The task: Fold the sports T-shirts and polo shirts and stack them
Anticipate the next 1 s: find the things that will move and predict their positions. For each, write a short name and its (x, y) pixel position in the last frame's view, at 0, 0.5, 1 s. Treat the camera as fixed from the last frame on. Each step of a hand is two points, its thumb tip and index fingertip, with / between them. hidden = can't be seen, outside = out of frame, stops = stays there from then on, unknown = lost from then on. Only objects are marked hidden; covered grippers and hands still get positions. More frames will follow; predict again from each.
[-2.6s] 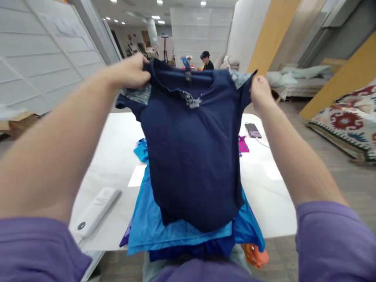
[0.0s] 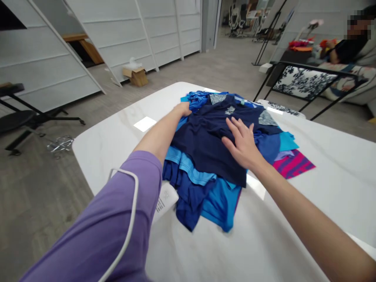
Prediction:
navy T-shirt with grey shoulders: (214, 139) (191, 125) hidden
blue Yantai Marathon T-shirt: (185, 164) (157, 143) hidden
pile of blue, turquoise and pink shirts: (209, 192) (185, 165) hidden
left hand: (197, 113)/(192, 108) (160, 124)/(151, 125) unknown

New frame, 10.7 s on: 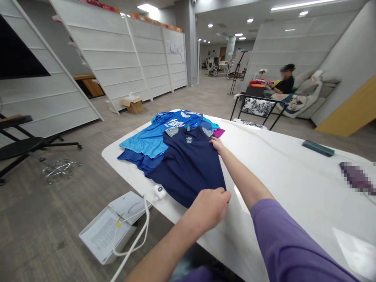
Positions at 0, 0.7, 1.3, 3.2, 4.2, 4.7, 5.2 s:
navy T-shirt with grey shoulders: (189, 164) (289, 208) (308, 231) (298, 220) (304, 220) stops
left hand: (226, 203)/(225, 206) (314, 259)/(315, 246) (266, 216)/(260, 193) (280, 264)/(282, 260) outside outside outside

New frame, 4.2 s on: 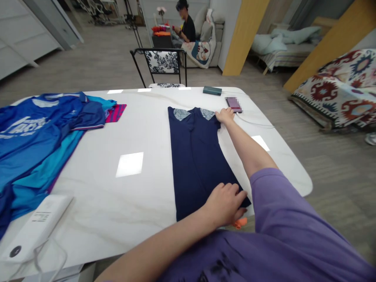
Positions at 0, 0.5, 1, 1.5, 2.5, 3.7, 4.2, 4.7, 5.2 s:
navy T-shirt with grey shoulders: (199, 161) (199, 162) (190, 163) (189, 162) (188, 177) (188, 167) (188, 165) stops
left hand: (247, 211)/(243, 196) (252, 206)/(249, 197) (225, 217)/(232, 211) (215, 225)/(213, 199) (176, 237)/(185, 223) (186, 155)/(185, 142) (170, 145)/(170, 140) (169, 135)/(168, 136) (173, 132)/(173, 131)
right hand: (215, 113)/(220, 111) (218, 113)/(216, 109) (188, 103)/(185, 102) (180, 113)/(179, 109) (221, 224)/(207, 212) (191, 147)/(191, 135) (200, 140)/(199, 132) (202, 133)/(202, 133) (202, 132)/(204, 131)

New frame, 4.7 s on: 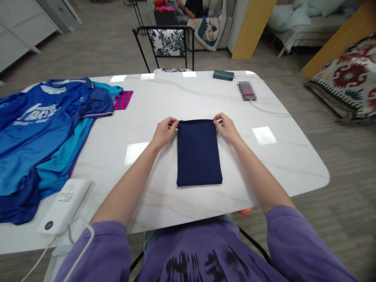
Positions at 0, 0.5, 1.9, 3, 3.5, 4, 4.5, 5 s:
navy T-shirt with grey shoulders: (199, 153) (199, 152) (199, 151) (286, 152) (290, 147) stops
blue Yantai Marathon T-shirt: (29, 129) (29, 129) (29, 129) (29, 129) (29, 129) (15, 149) (24, 156) (53, 165)
left hand: (179, 123)/(178, 124) (184, 120)/(184, 119) (198, 161)/(198, 141) (294, 190)/(292, 187) (47, 171)/(49, 163) (16, 184)/(21, 182) outside (21, 212)/(33, 209)
right hand: (214, 122)/(214, 121) (213, 120)/(215, 119) (213, 133)/(218, 121) (275, 137)/(279, 123) (198, 122)/(198, 113) (74, 124)/(77, 121) (53, 118)/(59, 112) (103, 101)/(103, 95)

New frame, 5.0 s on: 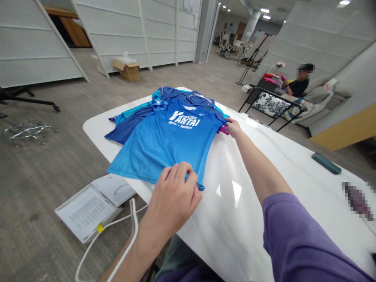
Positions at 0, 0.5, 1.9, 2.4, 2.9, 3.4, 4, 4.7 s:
blue Yantai Marathon T-shirt: (170, 141) (235, 193) (246, 225) (240, 218) (266, 209) (270, 207) (272, 220) (269, 218)
left hand: (195, 185)/(196, 186) outside (257, 161)/(253, 149) (271, 157)/(265, 146) (287, 210)/(280, 188) (235, 243)/(240, 220) (225, 243)/(218, 239) (241, 258)/(247, 259)
right hand: (226, 126)/(226, 121) (296, 174)/(295, 169) (313, 198)/(321, 185) (292, 169)/(295, 162) (327, 252)/(336, 227) outside (243, 165)/(245, 166) (255, 130)/(252, 132)

